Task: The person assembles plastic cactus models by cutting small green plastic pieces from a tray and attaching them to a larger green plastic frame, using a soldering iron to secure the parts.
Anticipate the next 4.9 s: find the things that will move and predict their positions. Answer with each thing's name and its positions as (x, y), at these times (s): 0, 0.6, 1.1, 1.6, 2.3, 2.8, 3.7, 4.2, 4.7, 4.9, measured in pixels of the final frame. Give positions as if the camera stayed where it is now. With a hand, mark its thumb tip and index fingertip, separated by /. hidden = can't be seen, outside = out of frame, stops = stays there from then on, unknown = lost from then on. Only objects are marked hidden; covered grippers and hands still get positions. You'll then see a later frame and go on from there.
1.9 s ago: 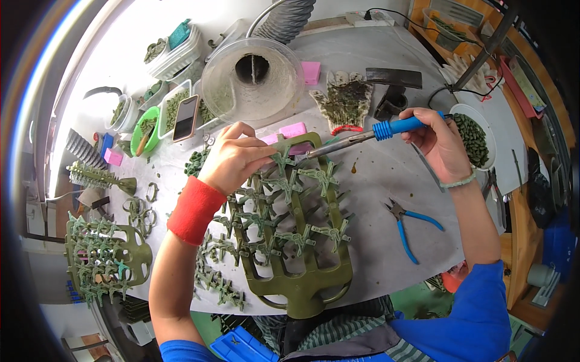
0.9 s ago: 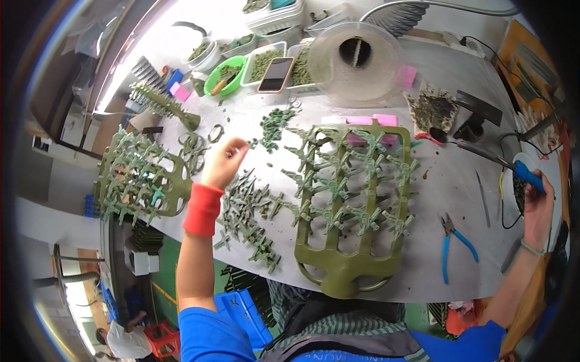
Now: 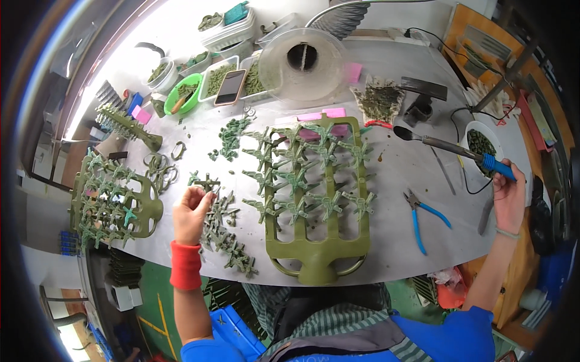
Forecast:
blue-handled soldering iron: (473, 156) (470, 163) (468, 163) (468, 158) (468, 161) (455, 156) (437, 150) (429, 143) (429, 143) (443, 150)
small green branched plastic piece: (206, 184) (198, 182) (232, 155) (237, 164) (351, 124) (361, 130) stops
left hand: (209, 195)/(205, 196) (207, 188)/(209, 179) (228, 171)/(226, 154) (232, 178)/(230, 162) (337, 123)/(345, 114) (345, 130)/(352, 123) stops
right hand: (515, 165)/(507, 161) (514, 173)/(505, 167) (511, 173)/(502, 167) (511, 168)/(501, 163) (510, 173)/(501, 169) (500, 164)/(489, 160) (483, 153)/(473, 149) (474, 144)/(464, 143) (475, 144)/(465, 143) (489, 152)/(479, 149)

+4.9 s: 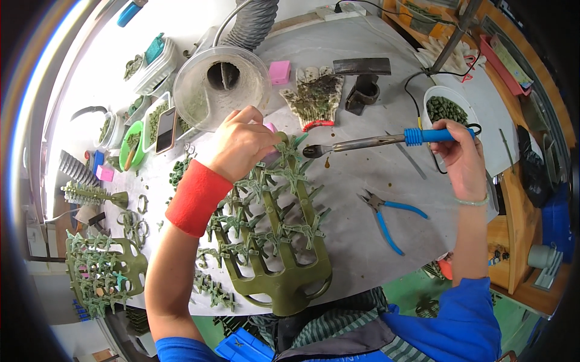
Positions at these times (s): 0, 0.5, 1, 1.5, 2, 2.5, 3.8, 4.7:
blue-handled soldering iron: (395, 138) (426, 139) (430, 138) (430, 145) (437, 146) (447, 157) (406, 87) (379, 68)
small green branched plastic piece: hidden hidden hidden hidden (221, 275) (222, 274) (191, 227) (191, 270)
left hand: (271, 151)/(280, 138) (163, 194)/(160, 188) (197, 271)/(193, 268) (215, 296)/(209, 296) (215, 280)/(213, 281) (216, 280)/(214, 275) (191, 237)/(183, 227) (203, 264)/(198, 255)
right hand: (455, 127)/(441, 126) (478, 135)/(467, 131) (487, 140)/(476, 132) (487, 145)/(475, 138) (493, 150)/(482, 143) (501, 161)/(491, 156) (466, 97)/(455, 94) (402, 229)/(409, 198)

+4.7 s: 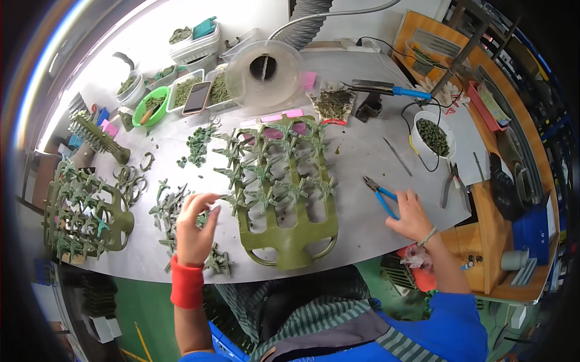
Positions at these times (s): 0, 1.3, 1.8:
blue-handled cutting pliers: (382, 194) (357, 185) (355, 187)
left hand: (216, 210)/(216, 199) (312, 190)/(317, 178) (313, 190)/(317, 180)
right hand: (391, 217)/(399, 192) (372, 201)/(347, 170) (372, 198)/(348, 175)

